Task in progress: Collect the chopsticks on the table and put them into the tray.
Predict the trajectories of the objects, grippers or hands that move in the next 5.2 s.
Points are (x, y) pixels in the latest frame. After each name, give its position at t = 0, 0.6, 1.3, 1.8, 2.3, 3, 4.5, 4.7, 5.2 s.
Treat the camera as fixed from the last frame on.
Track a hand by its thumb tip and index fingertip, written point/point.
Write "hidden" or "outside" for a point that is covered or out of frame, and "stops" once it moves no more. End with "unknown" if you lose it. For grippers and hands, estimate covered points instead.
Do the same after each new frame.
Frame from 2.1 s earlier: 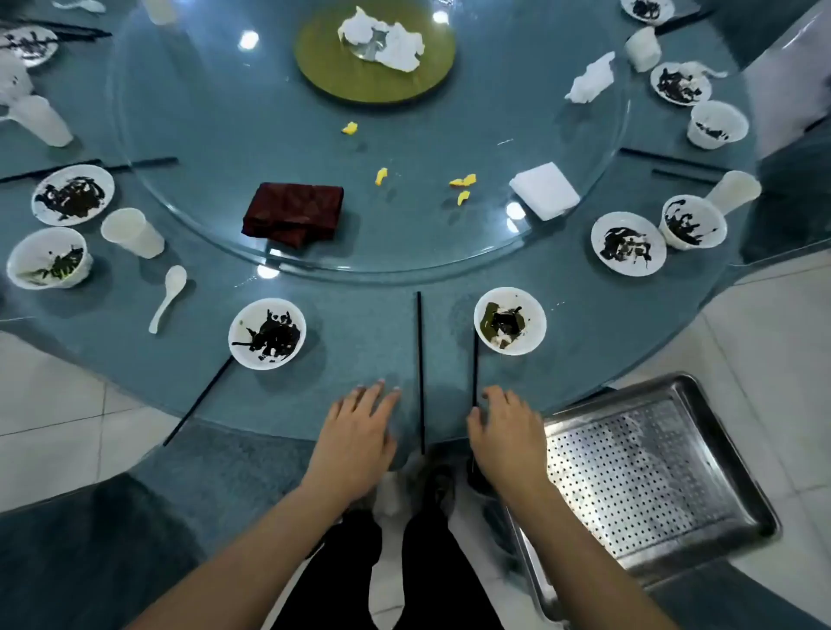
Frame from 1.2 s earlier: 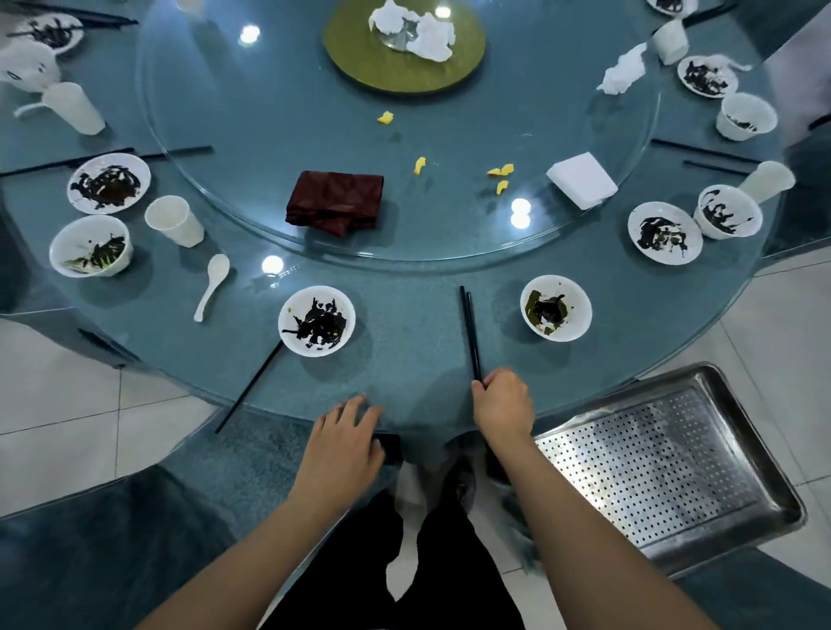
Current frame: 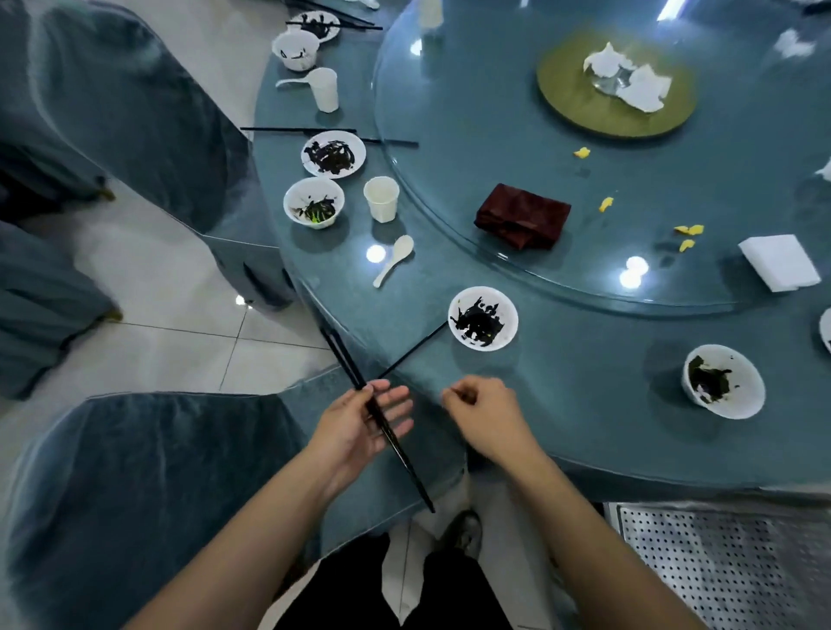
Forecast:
bunch of black chopsticks: (377, 414) (307, 417) (280, 499) (150, 553) outside outside (77, 25) (104, 33) (135, 39)
black chopstick: (413, 351) (411, 351) (331, 451) (152, 550) outside outside hidden hidden hidden
left hand: (373, 390)/(391, 388) (306, 389)/(335, 389) (271, 461)/(305, 451) (132, 515)/(175, 484) outside outside (89, 12)/(125, 44) (118, 17)/(149, 51) (153, 29)/(177, 60)
right hand: (443, 392)/(448, 406) (411, 345)/(429, 352) (337, 469)/(341, 472) (163, 564)/(183, 572) outside outside (194, 116)/(220, 119) (247, 113)/(277, 110) (277, 117)/(308, 116)

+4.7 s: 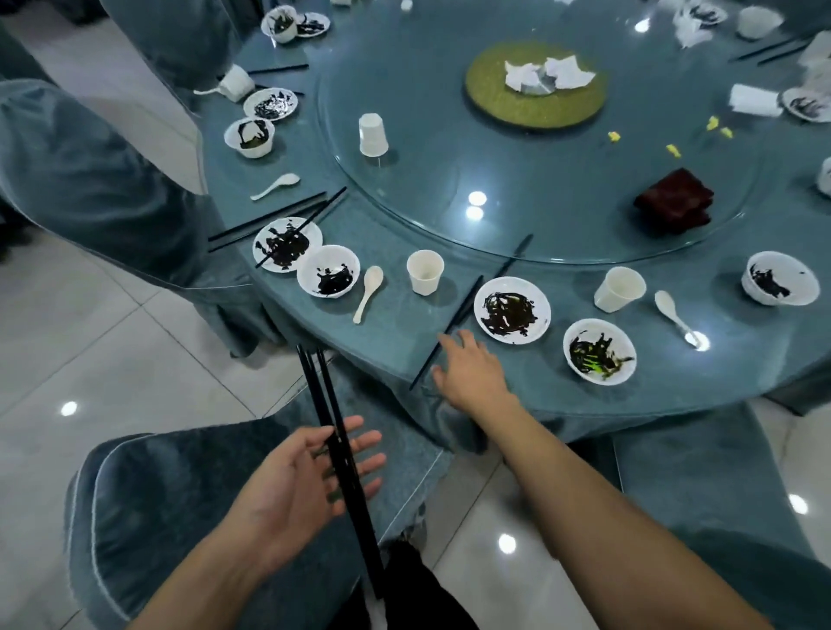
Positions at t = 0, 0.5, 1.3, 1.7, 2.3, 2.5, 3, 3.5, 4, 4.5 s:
bunch of black chopsticks: (345, 468) (336, 438) (336, 430) (325, 440) (322, 440) (324, 428) (202, 452) outside outside (6, 300)
pair of black chopsticks: (469, 309) (466, 312) (448, 329) (448, 330) (458, 356) (468, 367) (222, 434) hidden hidden hidden
left hand: (331, 433)/(362, 424) (329, 400)/(358, 401) (334, 395)/(361, 398) (320, 401)/(349, 403) (316, 404)/(346, 405) (304, 396)/(340, 398) (181, 423)/(216, 406) outside outside (8, 259)/(38, 255)
right hand: (434, 365)/(443, 332) (430, 339)/(449, 308) (422, 353)/(442, 332) (436, 347)/(440, 337) (456, 365)/(467, 372) (461, 377)/(465, 384) (215, 472)/(220, 479) outside (45, 397)/(60, 367) (131, 286)/(151, 266)

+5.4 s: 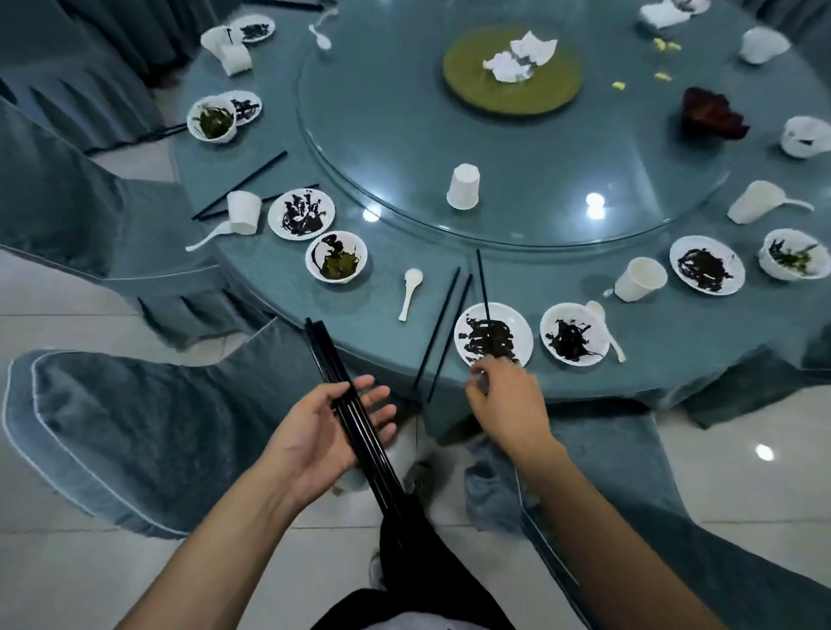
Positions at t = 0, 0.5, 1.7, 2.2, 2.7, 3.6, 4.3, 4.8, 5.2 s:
bunch of black chopsticks: (361, 426) (364, 375) (301, 384) (286, 385) (274, 389) (239, 394) outside outside outside
black chopstick: (486, 308) (488, 312) (434, 327) (428, 333) (430, 340) hidden hidden hidden hidden
left hand: (354, 387)/(377, 382) (366, 343)/(386, 342) (312, 353)/(335, 355) (297, 351)/(323, 355) (283, 355)/(308, 358) (244, 364)/(255, 353) outside outside outside
right hand: (474, 380)/(475, 374) (495, 325)/(501, 329) (401, 343)/(431, 350) (420, 350)/(439, 357) (423, 355)/(431, 360) (227, 408)/(249, 403) (33, 364)/(42, 327) (25, 309)/(41, 284) (76, 223)/(96, 207)

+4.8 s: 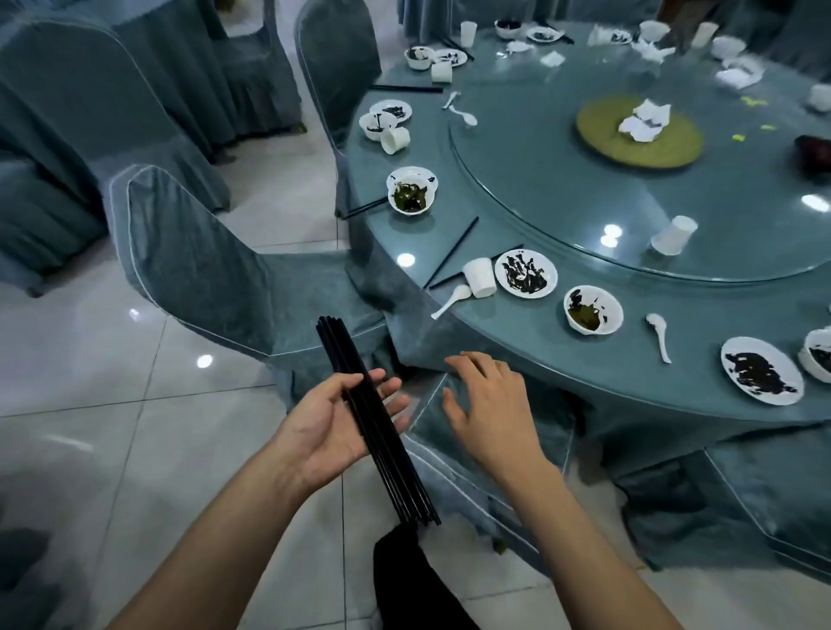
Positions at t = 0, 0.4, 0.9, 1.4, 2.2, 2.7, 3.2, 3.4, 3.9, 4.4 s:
bunch of black chopsticks: (378, 421) (358, 308) (362, 242) (341, 229) (354, 217) (340, 200) (310, 184) (302, 186) (293, 196) (300, 193)
pair of black chopsticks: (464, 260) (464, 260) (464, 260) (460, 268) (445, 259) (357, 199) hidden hidden hidden hidden
left hand: (367, 380)/(388, 378) (354, 272)/(372, 272) (372, 217)/(386, 221) (355, 211)/(367, 218) (366, 199)/(377, 205) (351, 188)/(359, 184) (320, 177)/(325, 169) (311, 180)/(316, 173) (304, 189)/(313, 186) (310, 185)/(318, 181)
right hand: (447, 393)/(450, 367) (426, 304)/(433, 287) (424, 269)/(433, 262) (418, 290)/(437, 286) (430, 265)/(430, 274) (351, 217)/(353, 220) (340, 188)/(343, 198) (358, 194)/(366, 204) (371, 198)/(381, 209) (371, 196)/(369, 205)

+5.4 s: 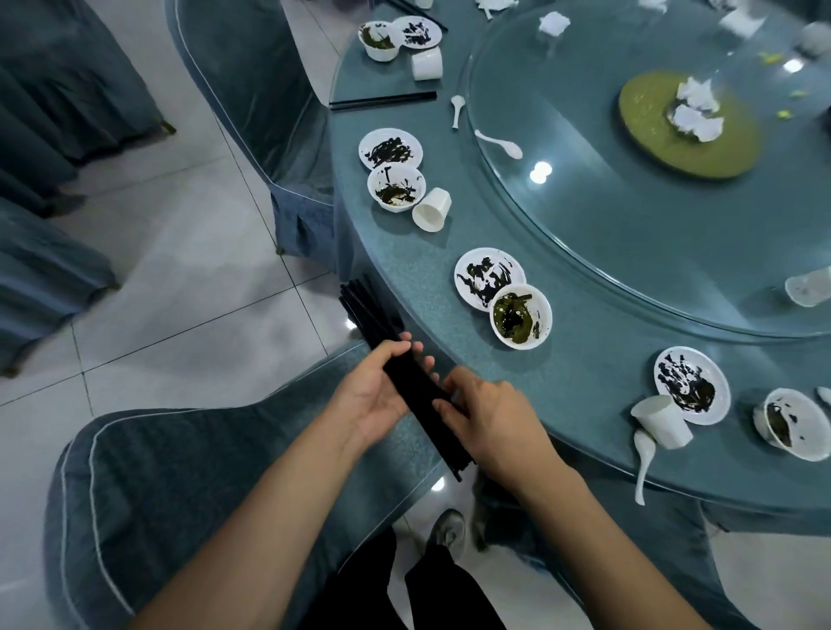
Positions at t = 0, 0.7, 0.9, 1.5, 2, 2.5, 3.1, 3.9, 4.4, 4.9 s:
bunch of black chopsticks: (406, 377) (316, 513) (238, 550) outside outside outside (55, 11) outside outside (258, 2)
left hand: (417, 348)/(417, 337) (313, 469)/(319, 460) (229, 499)/(239, 489) outside outside outside outside outside outside outside
right hand: (434, 400)/(447, 393) (388, 476)/(391, 444) (333, 492)/(334, 450) outside outside (27, 151)/(50, 133) (147, 56)/(169, 53) (343, 75)/(352, 88) (370, 98)/(377, 118) (362, 110)/(368, 123)

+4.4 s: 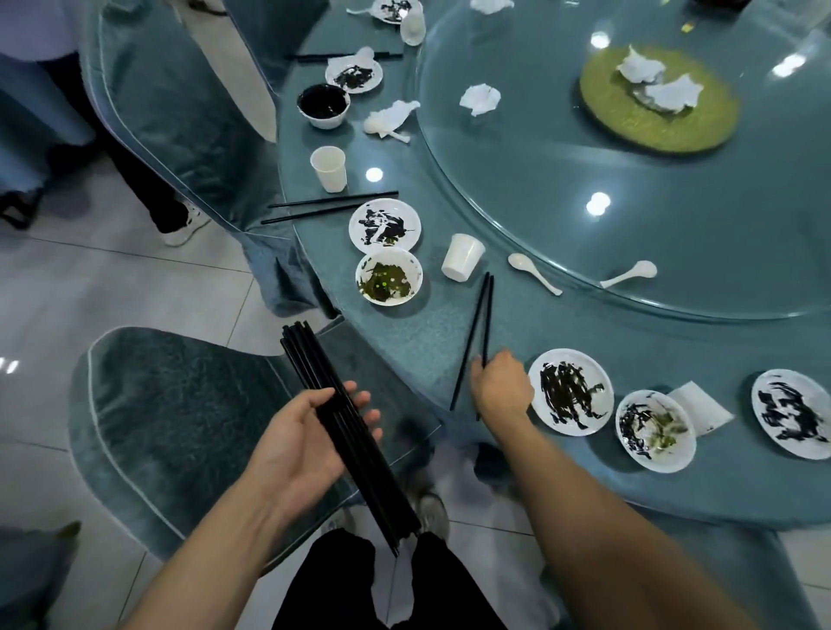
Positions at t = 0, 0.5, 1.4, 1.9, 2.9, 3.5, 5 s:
bunch of black chopsticks: (351, 434) (357, 450) (107, 490) outside (33, 213) (59, 111) (200, 70)
pair of black chopsticks: (330, 207) (330, 207) (330, 207) (330, 207) (330, 207) (330, 207) (331, 185)
left hand: (338, 392)/(360, 387) (343, 406)/(364, 397) (91, 456)/(90, 442) outside (40, 179)/(48, 174) (78, 88)/(83, 83) (221, 53)/(228, 55)
right hand: (478, 358)/(497, 366) (487, 379)/(495, 380) (124, 510)/(135, 495) outside (127, 203)/(142, 188) (160, 161)/(183, 159) (318, 176)/(322, 190)

